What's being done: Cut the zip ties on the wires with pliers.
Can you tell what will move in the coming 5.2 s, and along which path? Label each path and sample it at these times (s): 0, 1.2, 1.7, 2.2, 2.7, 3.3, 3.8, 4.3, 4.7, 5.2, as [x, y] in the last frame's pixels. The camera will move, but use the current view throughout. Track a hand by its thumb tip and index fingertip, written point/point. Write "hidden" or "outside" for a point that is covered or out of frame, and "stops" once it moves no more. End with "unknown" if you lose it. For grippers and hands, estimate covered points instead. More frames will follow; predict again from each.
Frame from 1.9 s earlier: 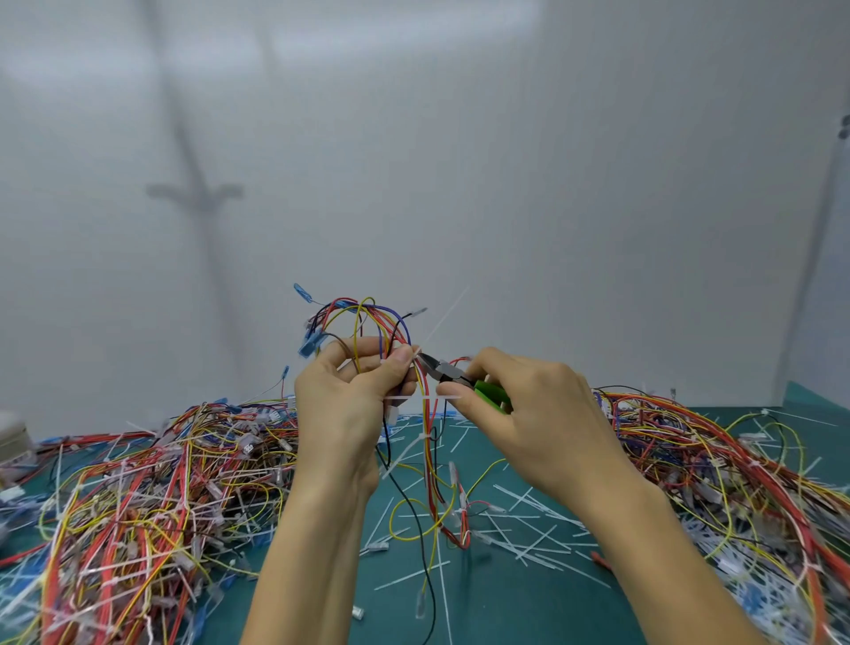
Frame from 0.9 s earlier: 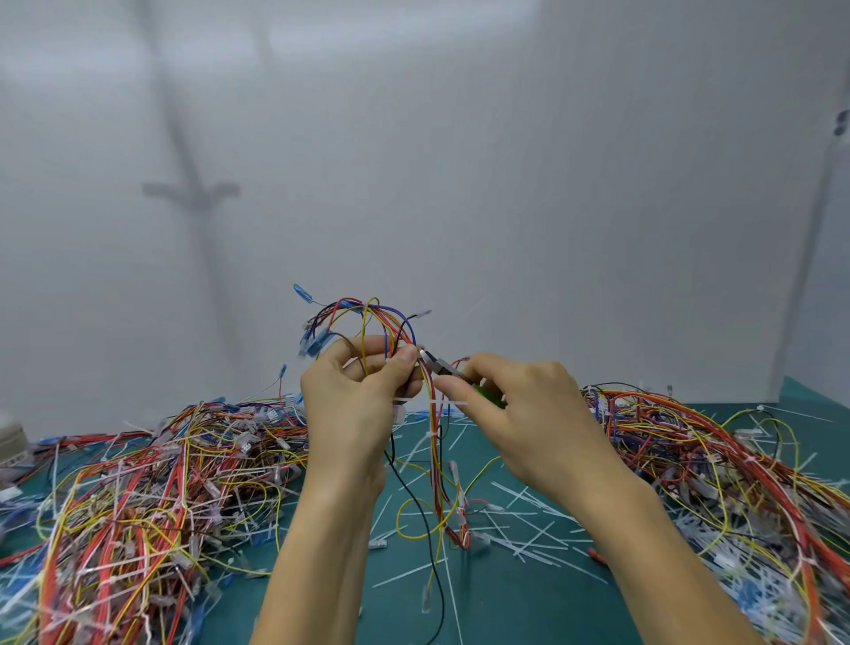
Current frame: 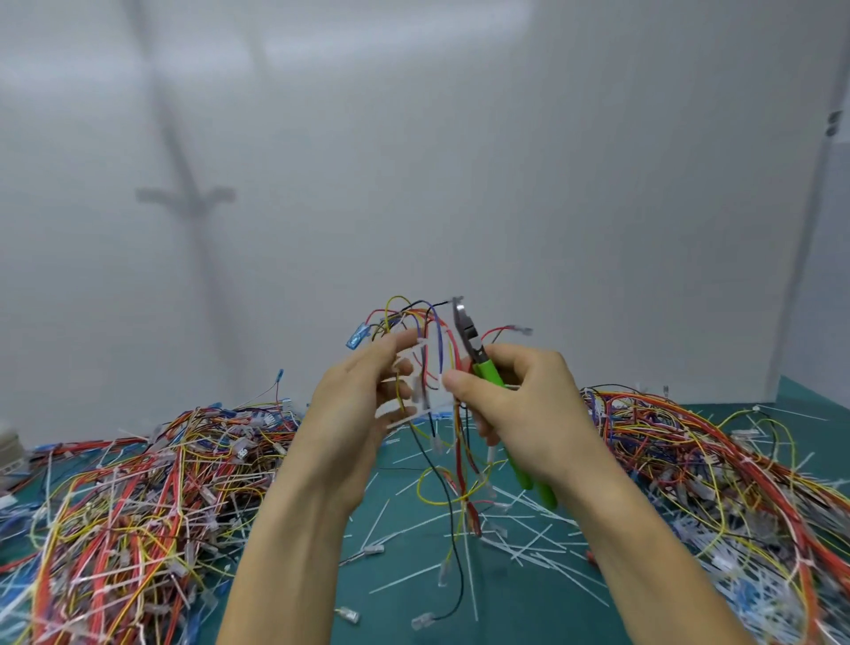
green-handled cutting pliers: [490, 376] [490, 395] [482, 387] [486, 337] [507, 370] [511, 364] [524, 356] [518, 360] [516, 364] [505, 374]
multicolored wire harness: [456, 372] [453, 375] [458, 373] [455, 383] [469, 387] [474, 390] [485, 389] [482, 392] [472, 396] [462, 405]
left hand: [398, 333]/[433, 335] [415, 346]/[428, 329] [421, 348]/[435, 335] [414, 356]/[417, 339] [442, 371]/[436, 375] [453, 361]/[458, 352] [412, 390]/[402, 378] [467, 372]/[487, 393] [464, 366]/[496, 396] [461, 367]/[490, 367]
right hand: [441, 370]/[455, 389] [442, 375]/[486, 409] [441, 371]/[492, 416] [470, 332]/[482, 389] [464, 365]/[473, 388] [465, 353]/[466, 371] [479, 348]/[484, 366] [472, 355]/[470, 362] [468, 348]/[472, 359] [460, 354]/[470, 369]

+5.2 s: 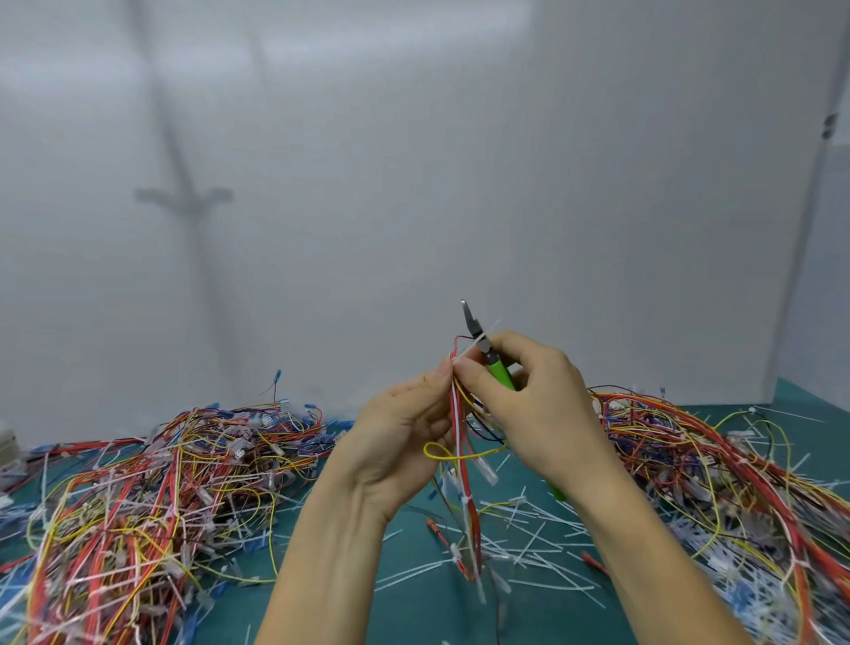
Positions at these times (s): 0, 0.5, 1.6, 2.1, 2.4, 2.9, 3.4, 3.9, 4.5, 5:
green-handled cutting pliers: [501, 375] [505, 381] [499, 395] [496, 421] [500, 396] [492, 401] [501, 373] [501, 396] stops
multicolored wire harness: [458, 406] [446, 410] [446, 402] [439, 411] [431, 414] [427, 396] [448, 381] [431, 392] [429, 385] [428, 385]
left hand: [457, 368]/[486, 368] [441, 365]/[437, 363] [433, 364]/[417, 360] [422, 362]/[409, 354] [404, 354]/[392, 348] [384, 351]/[370, 342] [437, 372]/[441, 379] [427, 366]/[425, 362] [421, 369]/[424, 340] [421, 367]/[424, 346]
right hand: [456, 355]/[467, 370] [451, 363]/[477, 384] [448, 378]/[489, 412] [449, 355]/[458, 420] [442, 405]/[465, 424] [444, 424]/[449, 420] [453, 374]/[459, 379] [443, 415]/[488, 299] [456, 379]/[491, 414] [444, 385]/[481, 413]

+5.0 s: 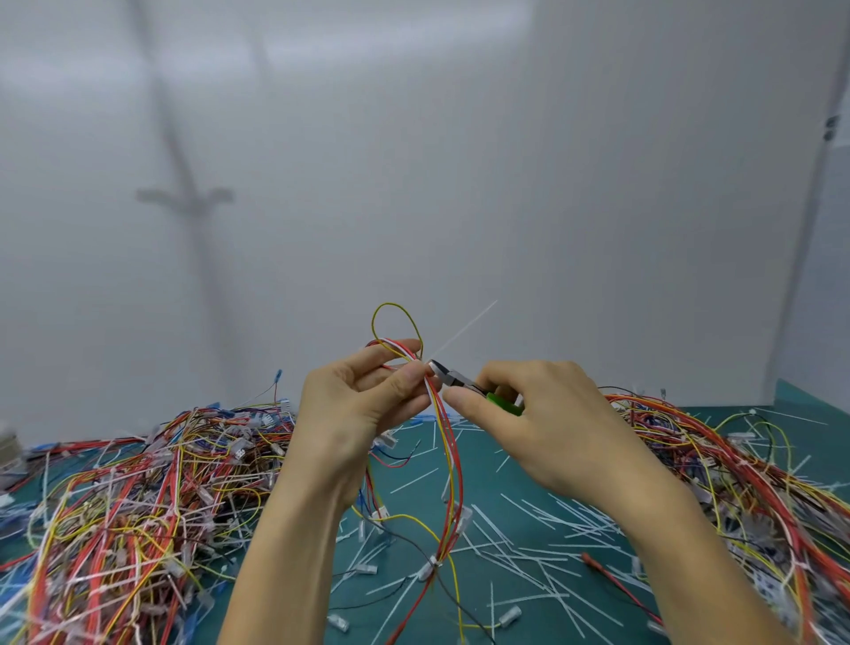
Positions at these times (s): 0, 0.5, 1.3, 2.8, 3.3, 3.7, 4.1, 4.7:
green-handled cutting pliers: [499, 402] [495, 404] [472, 396] [528, 363] [550, 354] [568, 349] [572, 348] [545, 360]
multicolored wire harness: [429, 386] [426, 386] [426, 387] [454, 369] [482, 367] [488, 359] [475, 365] [463, 370]
left hand: [422, 368]/[425, 347] [421, 366]/[422, 344] [424, 371]/[419, 343] [418, 394]/[408, 463] [449, 440]/[437, 463] [398, 400]/[398, 410] [344, 375]/[337, 382] [390, 384]/[397, 359]
right hand: [445, 386]/[482, 414] [439, 386]/[479, 418] [439, 384]/[477, 426] [475, 362]/[499, 360] [494, 350]/[518, 347] [511, 340]/[537, 341] [518, 341]/[539, 342] [486, 361]/[508, 357]

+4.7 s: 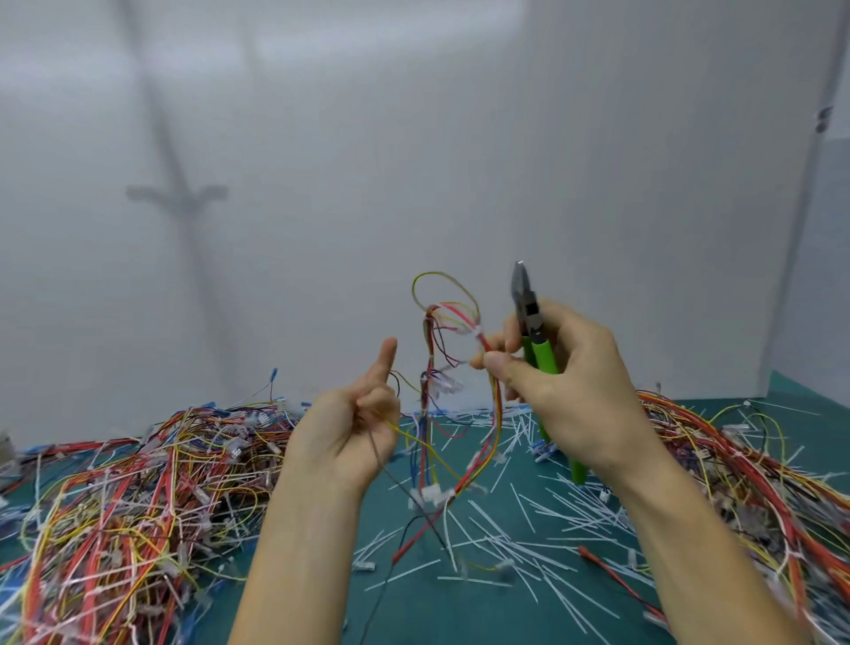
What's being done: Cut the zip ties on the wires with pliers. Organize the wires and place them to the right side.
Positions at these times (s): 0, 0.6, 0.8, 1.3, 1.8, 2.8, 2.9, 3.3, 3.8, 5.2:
green-handled cutting pliers: [541, 354] [576, 332] [603, 324] [599, 327] [599, 330] [619, 328] [614, 329] [563, 355] [476, 396] [486, 386]
multicolored wire harness: [458, 366] [466, 350] [490, 344] [512, 351] [491, 359] [542, 378] [537, 380] [480, 375] [447, 400] [447, 390]
left hand: [386, 381]/[393, 356] [342, 368]/[348, 348] [373, 385]/[372, 362] [502, 438]/[495, 426] [366, 368]/[380, 365] [510, 489]/[522, 471] [499, 470]/[503, 468] [372, 344]/[371, 346] [388, 368]/[389, 358] [405, 373]/[399, 380]
right hand: [481, 356]/[503, 352] [519, 326]/[545, 325] [549, 311]/[580, 312] [541, 312]/[572, 317] [540, 320]/[572, 323] [553, 315]/[591, 313] [549, 319]/[583, 320] [508, 365]/[531, 355] [454, 383]/[489, 421] [463, 375]/[504, 420]

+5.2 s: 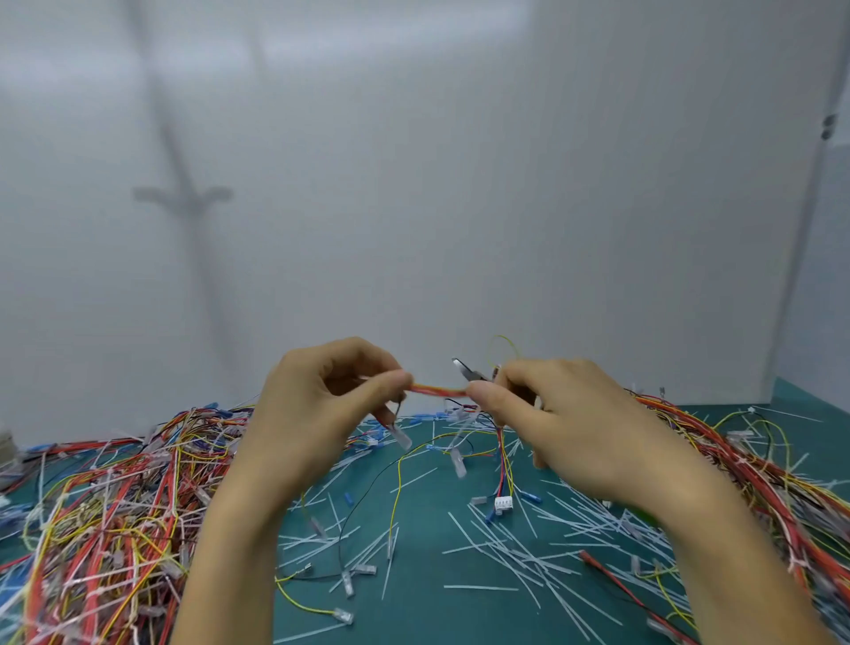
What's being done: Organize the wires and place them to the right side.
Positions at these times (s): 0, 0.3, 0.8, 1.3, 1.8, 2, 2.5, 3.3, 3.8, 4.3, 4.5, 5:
green-handled cutting pliers: [505, 395] [554, 477] [590, 535] [604, 540] [544, 551] stops
multicolored wire harness: [452, 394] [431, 382] [431, 384] [420, 382] [421, 363] [416, 373] [471, 401] [469, 396] [486, 381] [501, 361] [505, 359] [522, 358]
left hand: [409, 376]/[404, 384] [335, 366]/[366, 362] [351, 385]/[370, 385] [336, 385]/[355, 364] [345, 363]/[365, 349] [361, 412]/[367, 382] [442, 429]/[432, 358] [439, 347]/[442, 350] [405, 371]/[416, 390] [388, 350]/[420, 367] [404, 368]/[453, 441] [445, 386]/[462, 394]
right hand: [469, 379]/[509, 424] [505, 427]/[531, 431] [506, 484]/[531, 466] [532, 502]/[553, 468] [488, 466]/[486, 452] [485, 434]/[481, 428] [494, 375]/[483, 369] [460, 373]/[445, 372] [473, 364]/[471, 366] [491, 334]/[489, 341] [493, 327]/[495, 318] [517, 323]/[506, 323]

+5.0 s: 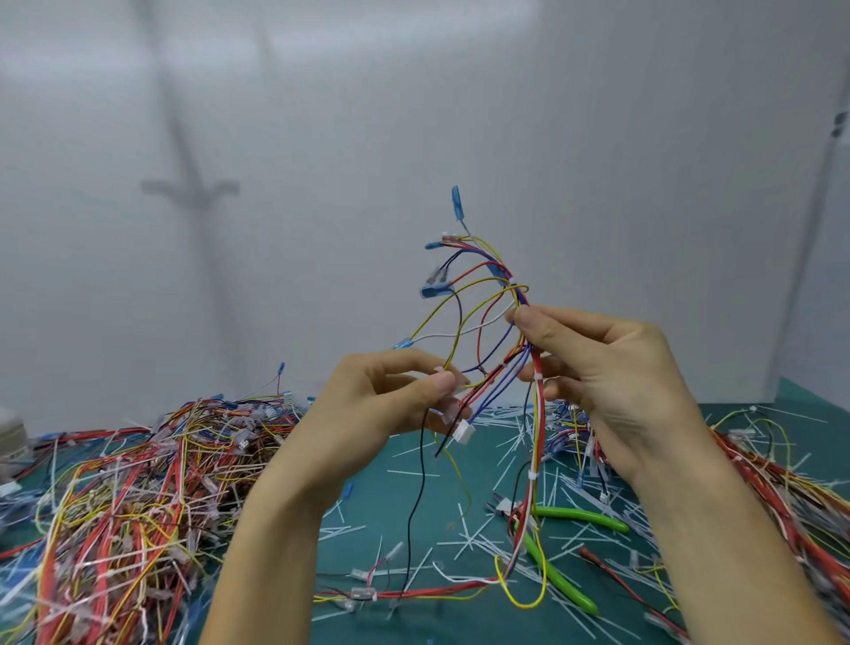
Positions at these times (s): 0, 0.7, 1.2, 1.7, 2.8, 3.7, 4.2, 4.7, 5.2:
multicolored wire harness: [525, 352] [467, 359] [435, 358] [458, 358] [407, 342] [393, 307] [428, 289] [440, 304] [431, 349]
left hand: [448, 379]/[464, 387] [447, 350]/[444, 331] [414, 334]/[405, 299] [429, 331]/[426, 303] [374, 314]/[361, 305] unknown
right hand: [520, 317]/[510, 317] [498, 340]/[472, 339] [446, 395]/[492, 350] [449, 366]/[446, 366] [452, 430]/[438, 419] [483, 377]/[465, 360] [516, 336]/[506, 304] [508, 362]/[500, 341] [451, 344]/[455, 290]

